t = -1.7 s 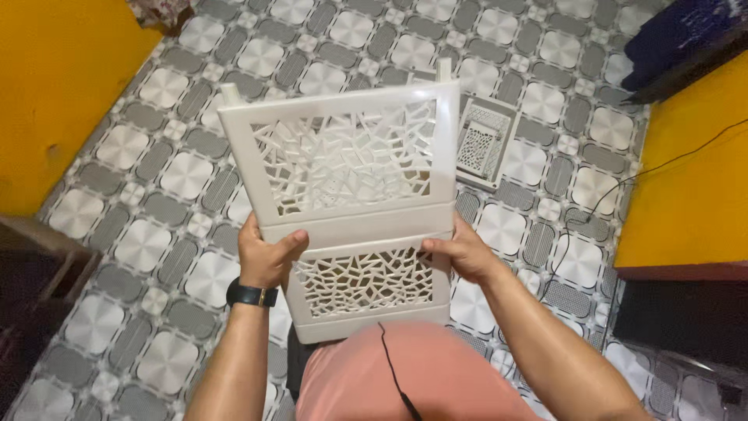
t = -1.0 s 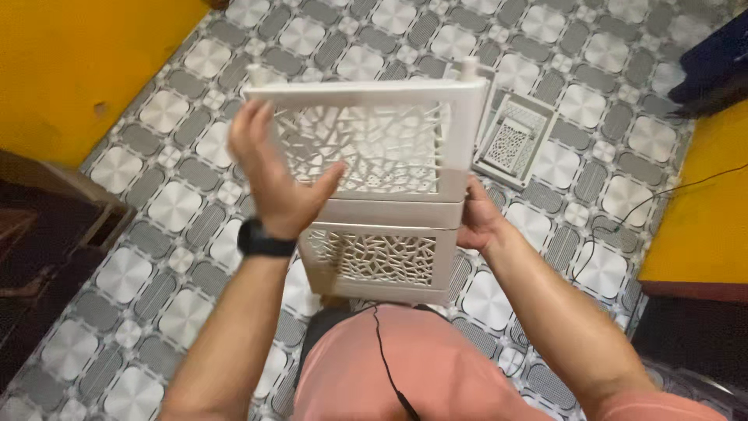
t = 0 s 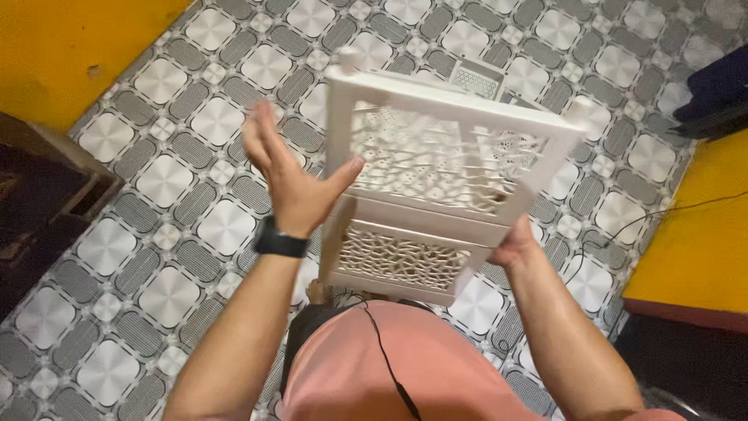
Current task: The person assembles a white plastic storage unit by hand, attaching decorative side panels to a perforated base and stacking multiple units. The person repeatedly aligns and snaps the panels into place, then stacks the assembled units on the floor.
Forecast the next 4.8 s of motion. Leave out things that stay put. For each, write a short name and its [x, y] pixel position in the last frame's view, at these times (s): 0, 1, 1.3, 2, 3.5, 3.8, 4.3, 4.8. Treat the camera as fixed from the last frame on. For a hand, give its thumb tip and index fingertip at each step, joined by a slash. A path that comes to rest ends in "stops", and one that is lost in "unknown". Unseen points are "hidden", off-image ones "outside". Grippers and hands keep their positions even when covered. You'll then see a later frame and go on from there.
white plastic storage rack with lattice side panels: [418, 210] [423, 245] [421, 246] [417, 244] [427, 245] [430, 245] [421, 243] [419, 251]
left hand: [356, 158]/[263, 104] [402, 244]/[393, 214] [392, 244]/[387, 216] [395, 242]/[378, 208] [391, 245]/[378, 207] [390, 243]/[378, 205] [373, 231]/[375, 193] [375, 207]/[364, 179]
right hand: [500, 183]/[468, 188] [425, 141]/[455, 94] [390, 143]/[442, 96] [387, 137]/[435, 102] [421, 107]/[456, 79] [422, 181]/[445, 154] [571, 111]/[592, 108] [578, 157]/[560, 177]

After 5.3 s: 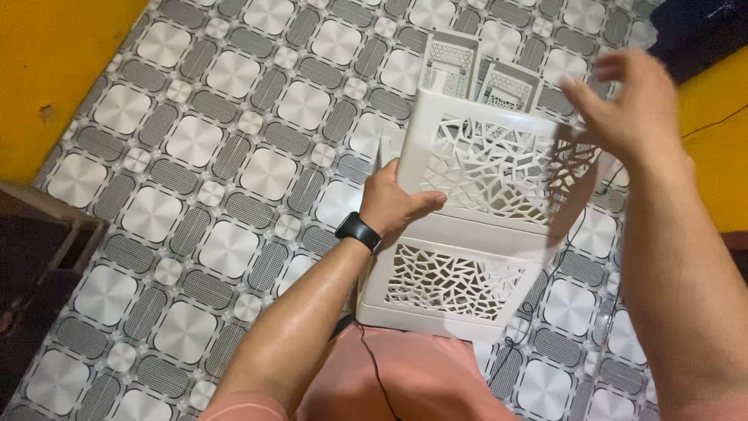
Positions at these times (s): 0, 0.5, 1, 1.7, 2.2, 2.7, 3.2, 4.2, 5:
white plastic storage rack with lattice side panels: [471, 232] [456, 228] [455, 218] [460, 225] [457, 224] [465, 224] [458, 221] [467, 232] [457, 223]
left hand: [444, 197]/[422, 178] [420, 220]/[401, 191] [414, 208]/[401, 189] [419, 215]/[406, 196] [422, 214]/[409, 195] [407, 188]/[401, 180] [399, 184]/[391, 172] [434, 186]/[405, 162] [435, 247]/[445, 179]
right hand: [562, 85]/[599, 64] [469, 103]/[485, 123] [435, 236]/[443, 219] [502, 183]/[505, 138] [404, 143]/[431, 120] [413, 139]/[445, 111] [594, 127]/[562, 140] [598, 163]/[563, 164] [504, 58]/[510, 62]

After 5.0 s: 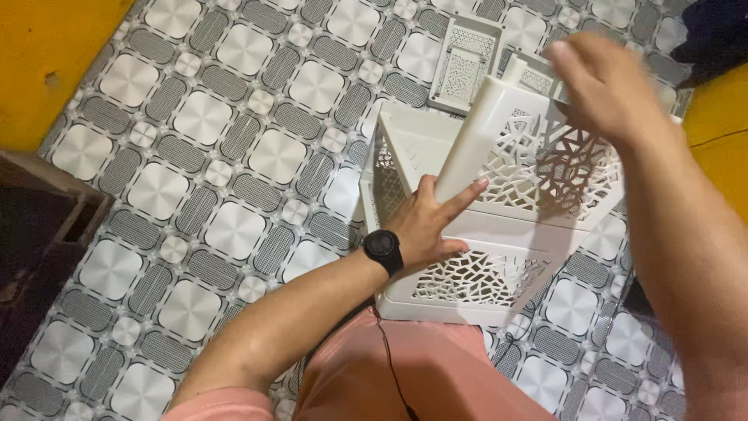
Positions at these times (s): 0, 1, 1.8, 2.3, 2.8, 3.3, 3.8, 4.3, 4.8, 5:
white plastic storage rack with lattice side panels: [491, 229] [493, 231] [454, 214] [436, 210] [453, 212] [455, 211] [441, 212] [452, 209] [462, 222] [471, 221]
left hand: [463, 251]/[483, 183] [455, 232]/[445, 200] [406, 215]/[402, 187] [417, 169]/[354, 116] [560, 119]/[512, 103] [574, 123]/[526, 102] [414, 116]/[361, 88] [418, 140]/[386, 124] [413, 222]/[404, 182] [422, 218]/[417, 183]
right hand: [560, 59]/[563, 63] [489, 54]/[488, 67] [584, 102]/[652, 63] [497, 213]/[499, 190] [483, 209]/[490, 204] [510, 192]/[496, 187] [524, 211]/[510, 202] [583, 136]/[549, 148] [622, 172]/[583, 158] [661, 145]/[613, 138]

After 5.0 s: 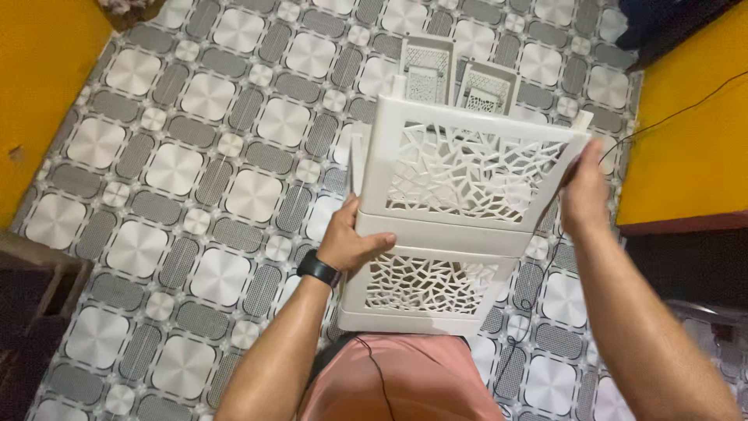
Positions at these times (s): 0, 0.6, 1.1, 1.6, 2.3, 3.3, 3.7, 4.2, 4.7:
left hand: [392, 239]/[384, 206] [397, 245]/[391, 209] [389, 242]/[382, 210] [409, 207]/[381, 187] [406, 209]/[379, 190] [404, 207]/[382, 189] [408, 212]/[383, 191] [413, 214]/[391, 192] [413, 214]/[389, 194]
right hand: [599, 138]/[559, 136] [361, 17]/[349, 42] [415, 98]/[426, 77] [436, 60]/[450, 28] [493, 58]/[501, 29] [548, 71]/[552, 79] [517, 65]/[526, 54] [425, 152]/[445, 113] [395, 104]/[399, 58]

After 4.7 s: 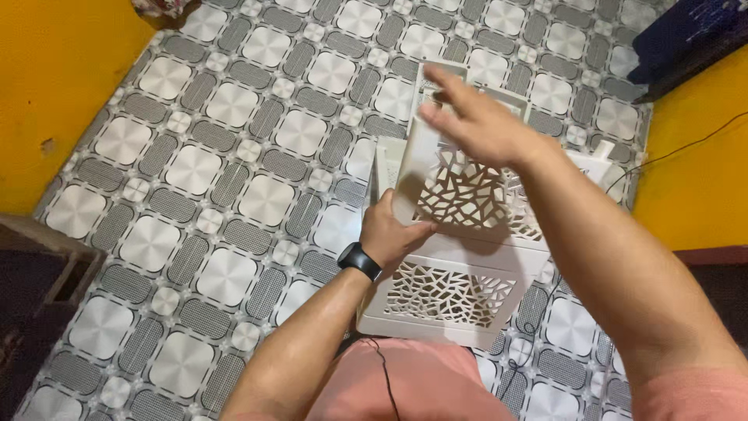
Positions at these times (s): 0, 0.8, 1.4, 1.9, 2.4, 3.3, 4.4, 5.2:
white plastic storage rack with lattice side panels: [463, 246] [462, 245] [464, 250] [447, 245] [443, 241] [465, 255] [449, 249] [446, 255]
left hand: [433, 226]/[410, 205] [431, 225]/[409, 205] [433, 228]/[412, 209] [413, 220]/[393, 202] [397, 217]/[386, 194] [435, 244]/[417, 213] [405, 224]/[396, 218] [401, 234]/[391, 220]
right hand: [425, 119]/[430, 76] [443, 149]/[438, 132] [399, 139]/[418, 124] [593, 173]/[607, 158] [522, 225]/[513, 224] [446, 105]/[458, 73] [512, 146]/[525, 140] [591, 150]/[552, 156]

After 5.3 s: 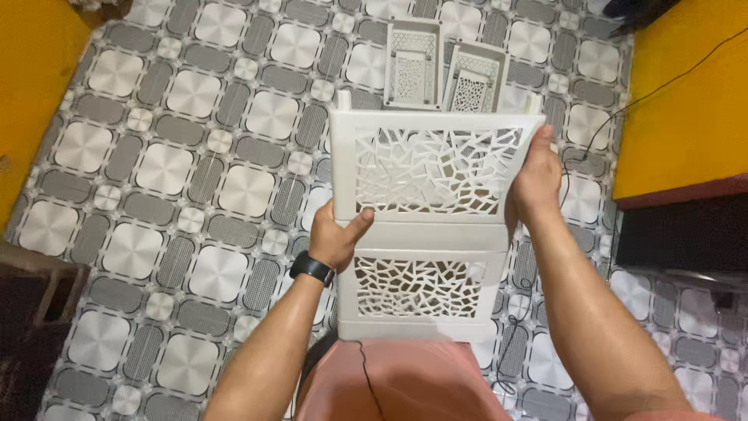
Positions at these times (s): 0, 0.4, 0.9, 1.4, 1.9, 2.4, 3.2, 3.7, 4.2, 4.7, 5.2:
white plastic storage rack with lattice side panels: [423, 234] [447, 237] [452, 222] [450, 221] [449, 223] [440, 214] [434, 218] [441, 208] [398, 174] [427, 116] [497, 95]
left hand: [375, 211]/[363, 206] [405, 224]/[392, 202] [421, 206]/[406, 192] [418, 207]/[404, 192] [424, 209]/[407, 194] [397, 201]/[387, 190] [362, 141]/[357, 159] [378, 182]/[381, 169] [432, 208]/[411, 154] [526, 87]/[466, 80] [399, 114]/[358, 100]
right hand: [551, 124]/[509, 134] [577, 133]/[540, 150] [393, 94]/[428, 35] [393, 110]/[422, 51] [413, 130]/[427, 94] [558, 96]/[525, 108] [546, 118]/[521, 133] [576, 116]/[544, 120] [496, 183]/[496, 185] [390, 158]/[404, 138] [588, 50]/[574, 52]

